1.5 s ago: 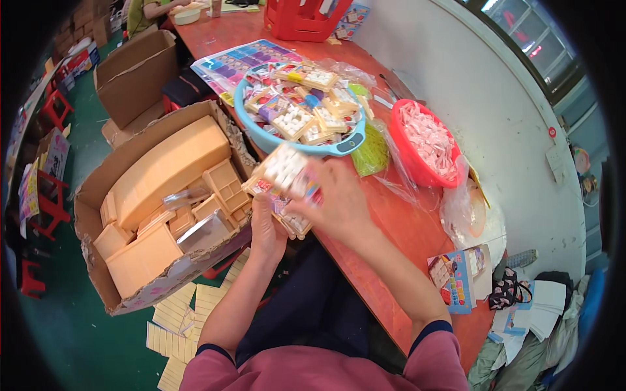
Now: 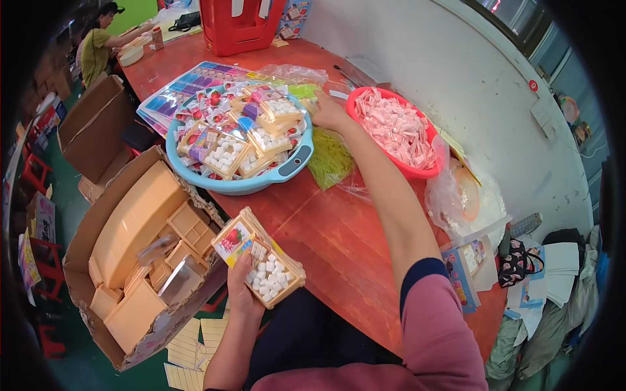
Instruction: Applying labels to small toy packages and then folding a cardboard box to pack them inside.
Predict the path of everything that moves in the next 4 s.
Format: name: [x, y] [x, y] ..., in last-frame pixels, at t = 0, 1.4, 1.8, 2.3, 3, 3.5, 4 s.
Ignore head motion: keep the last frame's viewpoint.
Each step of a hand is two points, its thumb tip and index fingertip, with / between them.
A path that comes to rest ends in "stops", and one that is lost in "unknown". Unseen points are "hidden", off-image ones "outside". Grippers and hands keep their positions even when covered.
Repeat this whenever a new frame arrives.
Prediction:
stack of toy packages with yellow label: [257, 258] [331, 254] [376, 285] [379, 291] [464, 311] [485, 290] [477, 293]
left hand: [240, 255]/[249, 241] [307, 246]/[307, 229] [377, 303]/[367, 258] [374, 320]/[374, 267] [445, 324]/[450, 263] [452, 292]/[464, 289] [451, 295]/[461, 293]
right hand: [307, 107]/[313, 92] [363, 274]/[366, 257] [367, 324]/[375, 273] [362, 327]/[384, 272] [456, 333]/[459, 294] [499, 291]/[484, 281] [489, 291]/[472, 286]

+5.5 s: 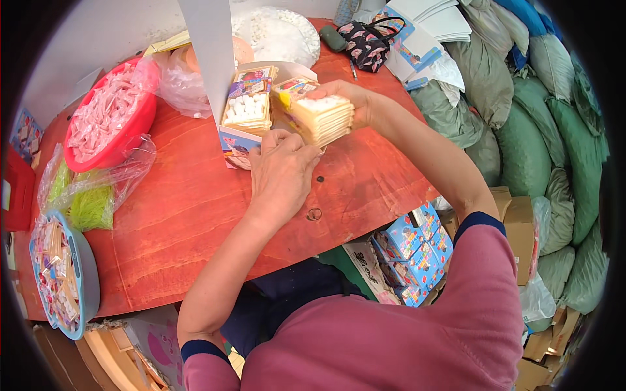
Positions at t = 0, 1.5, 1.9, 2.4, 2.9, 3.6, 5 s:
stack of toy packages with yellow label: [314, 111] [285, 122] [275, 118] [267, 117] [264, 114] [275, 117] [269, 134]
blue printed cardboard box with white lid: [266, 117] [273, 119] [270, 119] [264, 119] [259, 116] [255, 124] [251, 136]
left hand: [313, 161]/[314, 155] [302, 170]/[300, 169] [300, 167]/[295, 161] [291, 168]/[284, 166] [290, 163]/[285, 159] [288, 144]/[276, 145] [237, 129]/[220, 97]
right hand: [307, 96]/[293, 108] [277, 121]/[264, 122] [266, 117]/[253, 117] [260, 115]/[246, 114] [256, 118]/[243, 119] [269, 140]/[279, 152] [250, 108]/[246, 105]

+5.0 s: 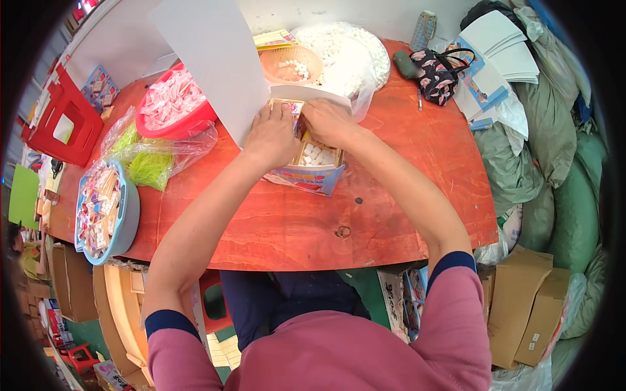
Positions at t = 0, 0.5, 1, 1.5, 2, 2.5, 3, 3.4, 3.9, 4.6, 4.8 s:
stack of toy packages with yellow label: [321, 147] [317, 147] [314, 149] [302, 157] [310, 157] [309, 171] [317, 176] [319, 178] [319, 180] [321, 160] [322, 162]
left hand: [290, 136]/[280, 104] [288, 133]/[277, 103] [288, 134]/[276, 104] [291, 146]/[270, 104] [285, 160]/[271, 108] [274, 152]/[274, 107] [286, 150]/[280, 111] [281, 155]/[287, 113] [280, 150]/[285, 113] [285, 156]/[281, 111] [289, 161]/[280, 111]
right hand: [306, 120]/[304, 115] [318, 139]/[306, 124] [308, 155]/[300, 137] [300, 153]/[303, 142] [309, 160]/[299, 147] [302, 173]/[300, 157] [304, 175]/[307, 161] [303, 175]/[306, 167] [300, 178]/[306, 172] [296, 177]/[299, 164] [301, 172]/[303, 156]

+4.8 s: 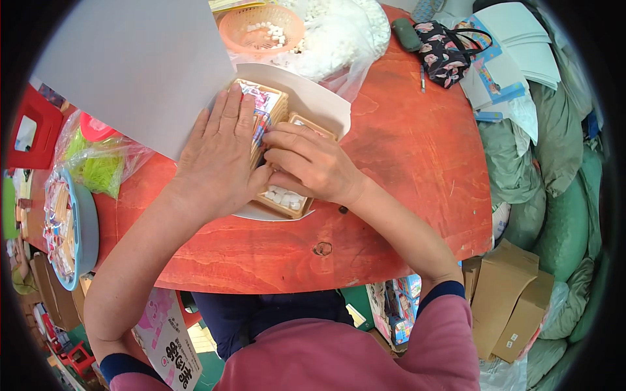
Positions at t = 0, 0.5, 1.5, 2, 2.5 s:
stack of toy packages with yellow label: [298, 168] [289, 163] [291, 162] [284, 158] [293, 161]
left hand: [254, 165]/[240, 96] [259, 175]/[248, 92] [253, 140]/[255, 109] [243, 144]/[247, 108] [245, 143]/[256, 103]
right hand: [270, 181]/[272, 160] [292, 180]/[283, 151] [288, 159]/[281, 148] [282, 164]/[277, 155] [317, 172]/[304, 157]

